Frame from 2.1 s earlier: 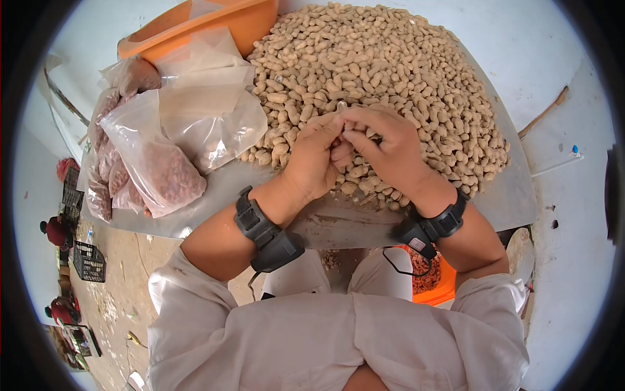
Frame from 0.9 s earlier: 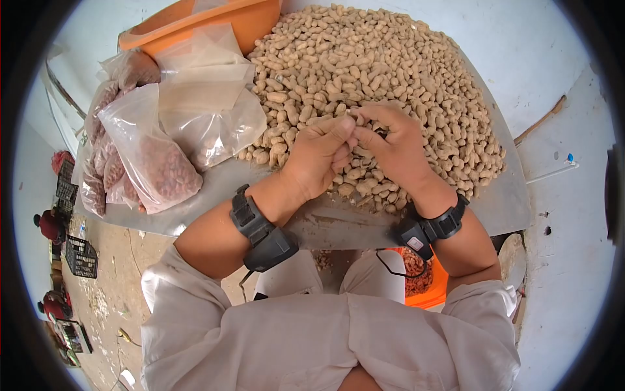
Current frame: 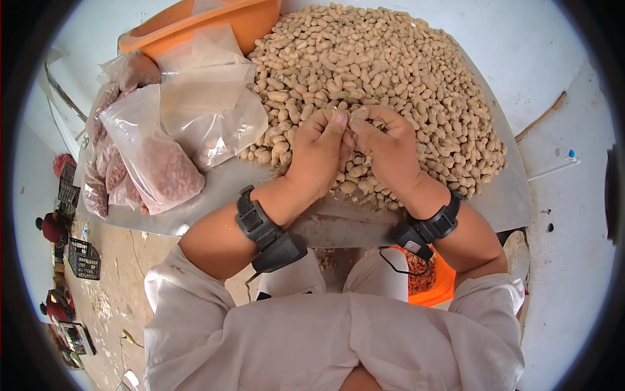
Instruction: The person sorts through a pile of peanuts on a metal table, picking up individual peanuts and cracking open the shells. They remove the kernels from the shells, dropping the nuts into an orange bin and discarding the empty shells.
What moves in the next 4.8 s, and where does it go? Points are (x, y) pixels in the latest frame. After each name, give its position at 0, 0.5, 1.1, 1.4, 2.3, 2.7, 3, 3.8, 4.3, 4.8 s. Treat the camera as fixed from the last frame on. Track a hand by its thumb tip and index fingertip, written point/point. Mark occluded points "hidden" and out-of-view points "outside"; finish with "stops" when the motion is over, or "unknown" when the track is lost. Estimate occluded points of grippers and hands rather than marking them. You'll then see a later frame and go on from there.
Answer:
peanut in tan shell: hidden hidden hidden hidden hidden hidden (479, 145) (338, 107) (343, 115) (350, 109)
left hand: (339, 113)/(347, 127) (335, 114)/(343, 125) (345, 116)/(354, 135) (337, 110)/(351, 115) (312, 99)/(328, 113) (313, 98)/(330, 113) (319, 102)/(336, 116) (331, 109)/(340, 104) (341, 120)/(347, 111) (340, 117)/(353, 109)
right hand: (359, 122)/(353, 122) (356, 129)/(351, 114) (364, 122)/(356, 109) (449, 113)/(445, 92) (518, 218)/(517, 216) (478, 162)/(469, 147) (480, 153)/(476, 142) (348, 116)/(346, 110) (350, 124)/(347, 121) (356, 114)/(346, 126)

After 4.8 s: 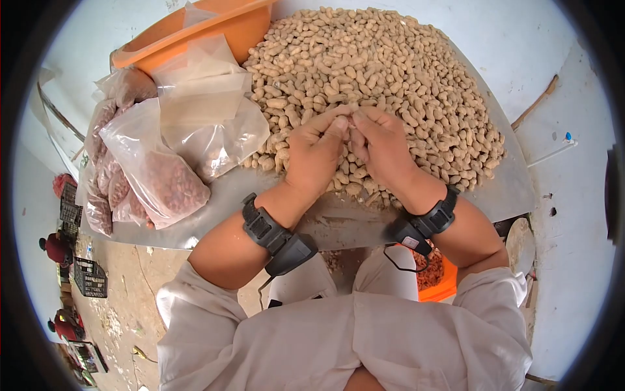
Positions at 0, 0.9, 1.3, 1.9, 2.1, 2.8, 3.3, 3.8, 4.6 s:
left hand: (341, 120)/(353, 111) (315, 105)/(329, 113) (310, 102)/(323, 109) (345, 119)/(347, 109) (348, 121)/(349, 111) (339, 119)/(343, 117) (332, 110)/(343, 104) (327, 112)/(341, 118) (316, 106)/(330, 108)
right hand: (357, 116)/(347, 129) (400, 85)/(388, 83) (379, 98)/(376, 101) (358, 127)/(355, 121) (353, 129)/(349, 126) (348, 127)/(347, 141) (355, 111)/(341, 113) (345, 127)/(341, 110) (386, 90)/(374, 93)

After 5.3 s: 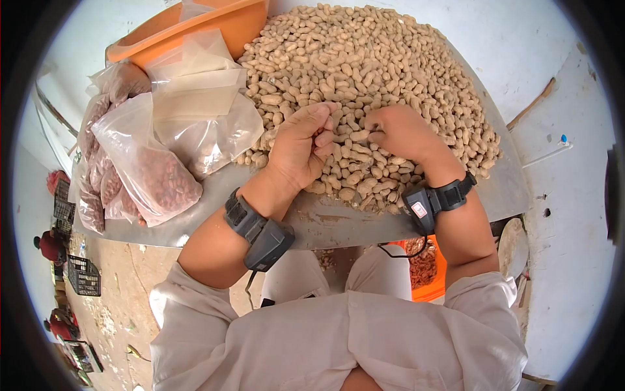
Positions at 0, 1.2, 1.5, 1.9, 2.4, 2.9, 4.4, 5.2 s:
peanut in tan shell: (360, 135) (352, 115) (350, 118) (347, 110) (345, 102) (336, 109) hidden hidden
handful of red peanut kernels: hidden hidden hidden hidden hidden (330, 129) (330, 137) (314, 127)
handful of empty peanut shells: hidden hidden hidden hidden hidden hidden (382, 105) (491, 205)
left hand: (322, 109)/(333, 106) (350, 126)/(352, 119) (352, 127)/(353, 121) (345, 120)/(353, 121) (333, 109)/(346, 116) (320, 106)/(334, 117) (326, 107)/(341, 123) (311, 99)/(321, 113)
right hand: (376, 135)/(373, 127) (355, 118)/(352, 120) (355, 120)/(352, 123) (356, 114)/(346, 112) (356, 105)/(343, 105) (349, 121)/(339, 109) (387, 90)/(379, 88) (499, 199)/(493, 191)

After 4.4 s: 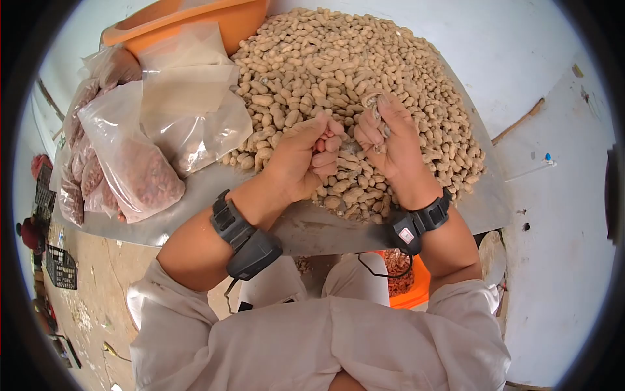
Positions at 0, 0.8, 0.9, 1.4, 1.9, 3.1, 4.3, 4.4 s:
handful of red peanut kernels: (321, 144) (306, 133) (308, 137) (311, 139) (314, 139) hidden hidden hidden
handful of empty peanut shells: (376, 115) (474, 219) (485, 238) (453, 275) hidden hidden hidden hidden
left hand: (320, 113)/(334, 130) (306, 104)/(314, 119) (311, 106)/(318, 121) (316, 108)/(325, 122) (315, 108)/(323, 124) (319, 110)/(326, 125) (111, 85)/(109, 94) (109, 88)/(107, 95)
right hand: (383, 101)/(375, 99) (483, 213)/(478, 206) (494, 230)/(490, 226) (460, 267)/(457, 265) (478, 251)/(479, 247) (531, 199)/(530, 191) (466, 186)/(463, 179) (466, 187)/(463, 179)

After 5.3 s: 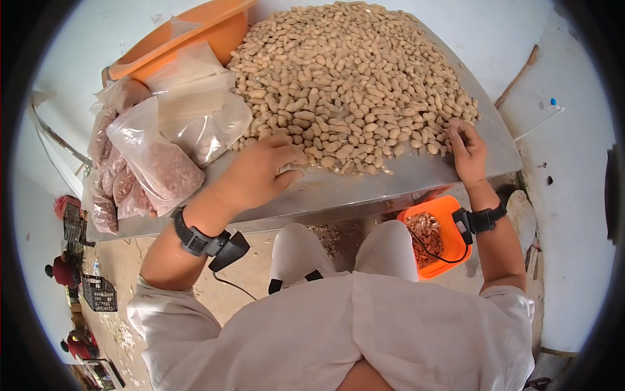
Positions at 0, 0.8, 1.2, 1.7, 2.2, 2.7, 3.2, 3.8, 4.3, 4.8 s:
peanut in tan shell: hidden (296, 157) (289, 152) (387, 249) (385, 256) (353, 249) (359, 245) (357, 237) (354, 228) (367, 213)
left hand: (293, 174)/(304, 160) (285, 164)/(286, 152) (288, 164)/(279, 154) (383, 252)/(374, 236) (375, 271)/(378, 256) (348, 243)/(354, 228) (356, 256)/(362, 251) (359, 243)/(363, 235) (353, 227)/(358, 231) (364, 225)/(362, 223)
right hand: (452, 132)/(451, 123) (446, 147)/(447, 139) (439, 161)/(438, 148) (388, 278)/(388, 242) (386, 269)/(380, 248) (360, 244)/(353, 239) (360, 238)/(357, 217) (349, 241)/(344, 237) (359, 240)/(344, 220) (377, 216)/(358, 214)

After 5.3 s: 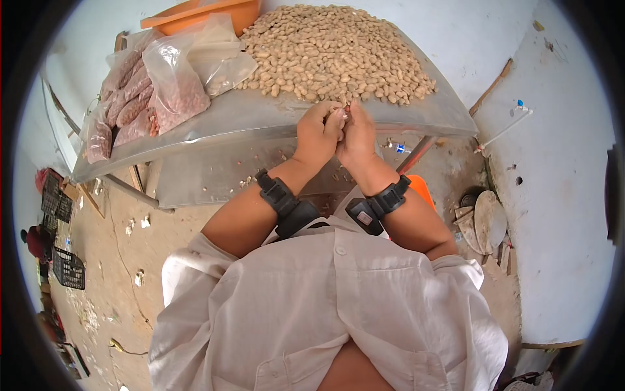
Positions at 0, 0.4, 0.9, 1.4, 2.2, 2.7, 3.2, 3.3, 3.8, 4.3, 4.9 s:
peanut in tan shell: (346, 111) (351, 113) (395, 132) hidden hidden hidden hidden hidden hidden hidden hidden
peanut in tan shell: hidden hidden hidden hidden (388, 90) (337, 132) (335, 134) (335, 134) (333, 136) (332, 137) (335, 123)
left hand: (340, 113)/(340, 110) (341, 120)/(348, 106) (317, 103)/(317, 93) (347, 134)/(361, 149) (330, 135)/(336, 139) (338, 132)/(344, 129) (340, 146)/(348, 146) (339, 147)/(346, 146) (330, 132)/(337, 138) (329, 132)/(337, 142) (321, 121)/(332, 127)
right hand: (354, 102)/(343, 111) (354, 108)/(346, 113) (398, 131)/(396, 135) (410, 151)/(406, 145) (387, 91)/(388, 88) (345, 127)/(341, 126) (331, 128)/(337, 142) (328, 127)/(335, 142) (331, 144)/(326, 132) (333, 146)/(328, 134) (334, 132)/(333, 118)

